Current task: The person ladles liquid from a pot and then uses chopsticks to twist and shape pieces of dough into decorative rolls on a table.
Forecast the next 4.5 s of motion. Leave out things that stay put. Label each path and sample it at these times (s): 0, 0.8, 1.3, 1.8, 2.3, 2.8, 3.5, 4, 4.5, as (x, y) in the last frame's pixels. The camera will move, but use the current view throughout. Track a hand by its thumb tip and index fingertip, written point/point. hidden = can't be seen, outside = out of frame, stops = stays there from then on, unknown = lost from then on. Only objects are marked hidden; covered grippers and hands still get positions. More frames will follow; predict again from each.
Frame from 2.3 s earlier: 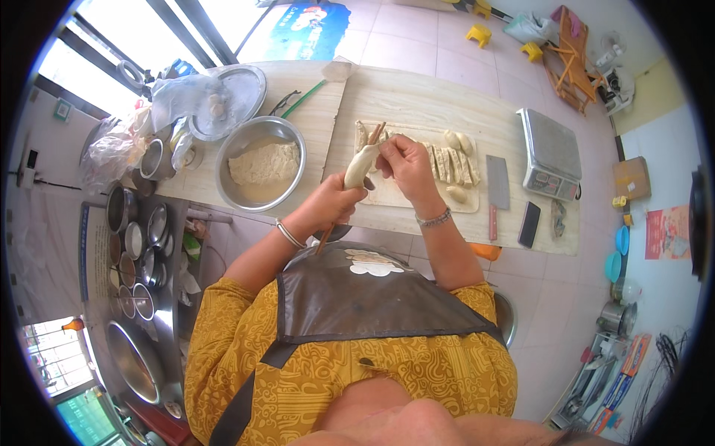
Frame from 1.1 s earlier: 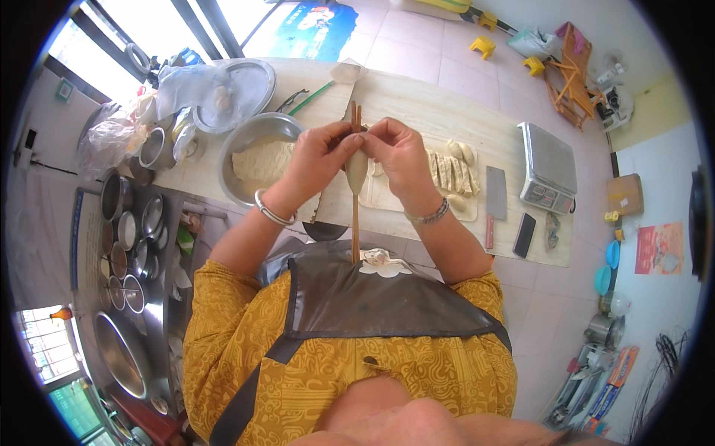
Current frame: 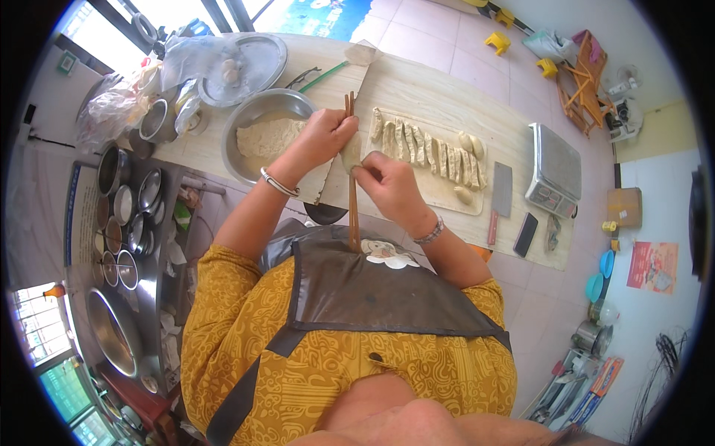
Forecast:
pair of wooden chopsticks: (353, 174) (349, 165) (350, 173) (363, 163) (357, 176) (356, 179) (349, 179) (358, 166) (352, 190)
wound dough roll: (351, 152) (344, 141) (355, 164) (367, 144) (390, 175) (388, 181) (349, 173) (346, 151) (320, 168)
left hand: (355, 121)/(347, 136) (344, 93)/(345, 120) (313, 93)/(315, 129) (342, 93)/(360, 132) (376, 152)/(403, 164) (374, 157)/(399, 173) (332, 129)/(377, 180) (321, 124)/(381, 154) (338, 146)/(346, 179)
right hand: (360, 171)/(369, 178) (361, 167)/(359, 168) (363, 173)/(354, 174) (377, 178)/(368, 192) (372, 185)/(368, 201) (371, 191)/(365, 201) (394, 194)/(397, 212) (394, 187)/(388, 197) (386, 205)/(387, 217)

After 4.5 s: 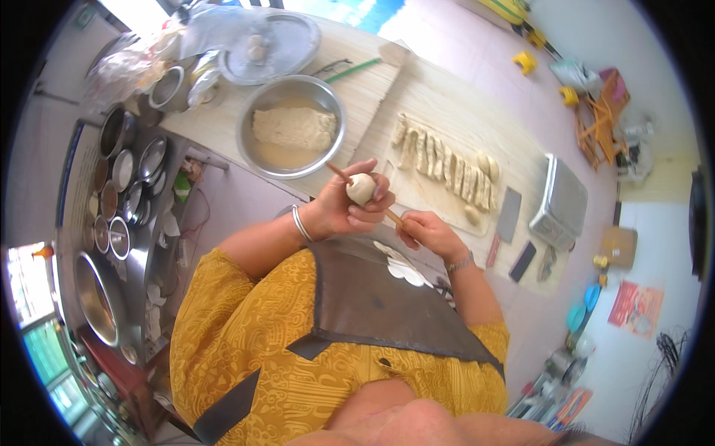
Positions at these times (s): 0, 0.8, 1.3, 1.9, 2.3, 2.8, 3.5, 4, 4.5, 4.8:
pair of wooden chopsticks: (374, 202) (300, 166) (326, 165) (393, 205) (394, 193) (356, 155) (411, 172) (417, 173) (425, 169) (428, 156)
wound dough roll: (361, 188) (247, 160) (282, 156) (288, 114) (300, 102) (292, 103) stops
piece of pale dough: (493, 197) (493, 197) (493, 197) (493, 197) (493, 197) (493, 197) (502, 197) (437, 169) (446, 159) (454, 141)
left hand: (368, 155)/(373, 192) (269, 132)/(270, 161) (302, 124)/(304, 154) (285, 104)/(289, 108) (298, 100)/(303, 103) (362, 159)/(365, 165) (411, 180)/(410, 189) (411, 186)/(412, 190) (414, 174)/(413, 198) (422, 163)/(409, 184)
right hand: (404, 220)/(402, 232) (431, 206)/(430, 209) (336, 178)/(331, 180) (391, 220)/(389, 222) (386, 203)/(382, 207) (474, 184)/(476, 181) (500, 196)/(498, 196) (441, 161)/(440, 167) (449, 148)/(434, 145) (449, 141)/(438, 143)

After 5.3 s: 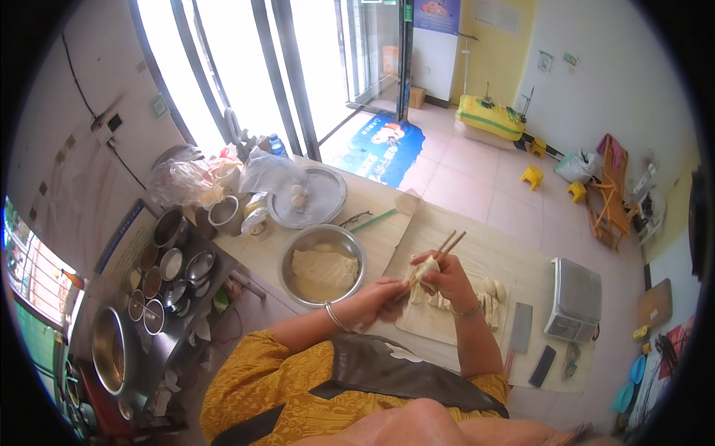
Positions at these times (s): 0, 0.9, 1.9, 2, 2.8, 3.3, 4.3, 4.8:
pair of wooden chopsticks: (413, 280) (417, 272) (407, 277) (407, 277) (400, 297) (400, 306) (391, 288) (398, 304)
piece of pale dough: (426, 269) (424, 263) (409, 271) (409, 272) (408, 288) (411, 296) (402, 276) (410, 288)
left hand: (408, 285)/(401, 300) (411, 267)/(408, 293) (407, 273)/(402, 296) (404, 272)/(401, 297) (400, 278)/(386, 311) (402, 286)/(393, 316) (406, 294)/(403, 295) (403, 299)/(400, 302)
right hand: (423, 274)/(417, 271) (420, 270)/(415, 267) (406, 274)/(401, 273) (407, 276)/(401, 272) (412, 293)/(403, 278) (414, 295)/(405, 279) (405, 282)/(411, 284) (419, 261)/(408, 271)

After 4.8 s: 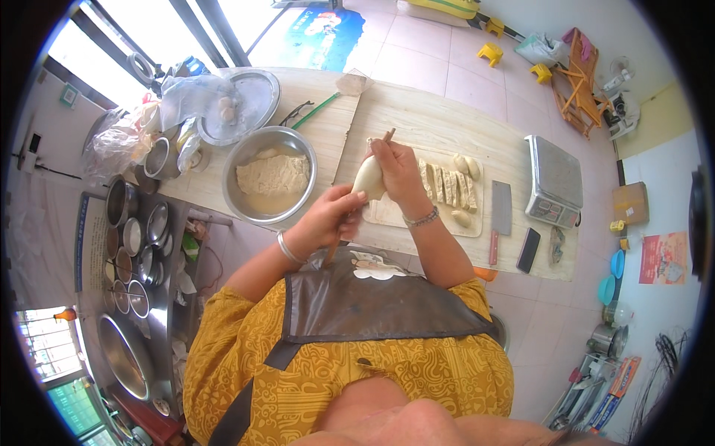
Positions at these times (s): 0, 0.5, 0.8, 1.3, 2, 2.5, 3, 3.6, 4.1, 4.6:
pair of wooden chopsticks: (357, 201) (351, 188) (349, 185) (357, 193) (359, 193) (357, 189) (358, 200) (364, 191) (360, 200) (337, 203)
piece of pale dough: (369, 178) (357, 169) (359, 168) (364, 171) (367, 170) (372, 166) (376, 178) (378, 179) (363, 181) (337, 189)
left hand: (363, 194)/(361, 198) (370, 188)/(366, 193) (370, 183)/(364, 190) (353, 170)/(360, 200) (354, 171)/(368, 195) (362, 173)/(371, 192) (372, 208)/(363, 209) (369, 208)/(376, 194) (336, 162)/(370, 199) (340, 158)/(340, 150)
right hand: (372, 146)/(362, 159) (373, 161)/(370, 164) (383, 152)/(378, 161) (377, 145)/(374, 158) (381, 156)/(379, 169) (388, 163)/(388, 175) (404, 160)/(398, 164) (400, 152)/(391, 153) (378, 148)/(374, 148) (346, 154)/(342, 159)

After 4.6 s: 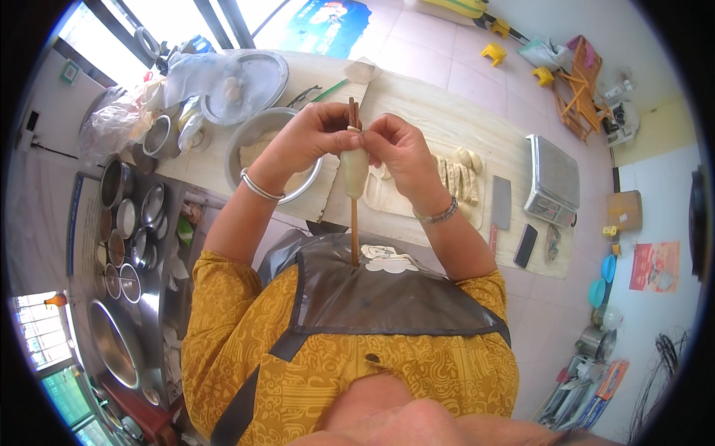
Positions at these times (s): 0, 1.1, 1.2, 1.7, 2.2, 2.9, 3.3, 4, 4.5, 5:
pair of wooden chopsticks: (354, 183) (344, 180) (342, 180) (337, 167) (349, 174) (349, 191) (344, 196) (344, 170) (358, 193) (362, 200)
piece of pale dough: (354, 169) (337, 162) (335, 163) (326, 150) (350, 165) (357, 185) (363, 194) (347, 163) (333, 177) (341, 183)
left hand: (361, 137)/(360, 131) (346, 122)/(343, 132) (342, 119)/(343, 130) (316, 92)/(314, 127) (347, 131)/(380, 153) (348, 160)/(378, 171) (349, 171)/(379, 179) (289, 132)/(368, 152) (324, 140)/(358, 181) (346, 154)/(368, 195)
right hand: (366, 135)/(361, 140) (355, 184)/(367, 190) (359, 190)/(367, 201) (348, 168)/(345, 181) (363, 177)/(359, 193) (363, 196)/(357, 205) (351, 197)/(347, 208) (380, 191)/(380, 208) (391, 203)/(393, 217) (392, 207)/(405, 225)

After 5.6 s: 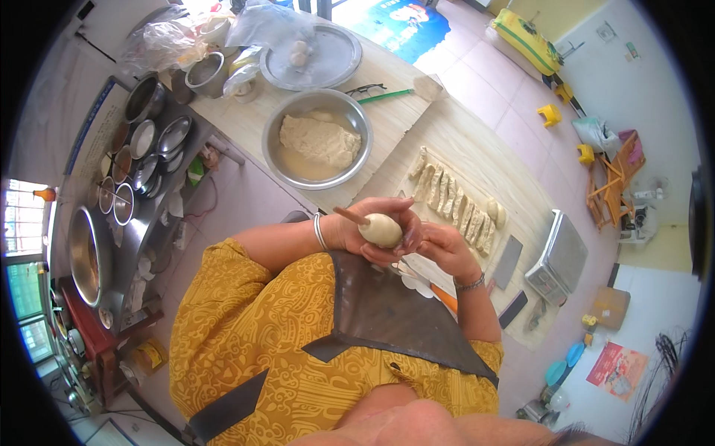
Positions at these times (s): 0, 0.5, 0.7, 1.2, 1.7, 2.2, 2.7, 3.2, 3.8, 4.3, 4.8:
pair of wooden chopsticks: (385, 232) (375, 195) (386, 196) (425, 225) (410, 203) (384, 204) (362, 193) (339, 197) (339, 191) (393, 187) (410, 197)
piece of pale dough: (381, 231) (354, 180) (368, 184) (330, 131) (341, 122) stops
small oval dough roll: (473, 256) (473, 256) (473, 256) (473, 256) (473, 256) (474, 250) (484, 193) (481, 184) (478, 193) stops
cut dough strip: (419, 163) (419, 163) (419, 163) (419, 163) (419, 163) (419, 163) (419, 163) (419, 163) (410, 149) (417, 189) (438, 183)
left hand: (406, 193)/(400, 238) (370, 156)/(369, 181) (380, 162)/(382, 184) (321, 125)/(328, 124) (417, 204)/(418, 211) (382, 215)/(385, 225) (360, 209)/(364, 215) (335, 212)/(339, 216) (332, 202)/(337, 211) (385, 197)/(383, 204) (398, 206)/(395, 218)
right hand: (418, 244)/(416, 248) (456, 223)/(451, 222) (410, 219)/(407, 216) (424, 241)/(426, 246) (405, 221)/(405, 218) (461, 255)/(471, 245) (471, 194)/(477, 188) (467, 185)/(469, 178) (410, 153)/(409, 157) (414, 179)/(408, 180) (431, 184)/(426, 187)

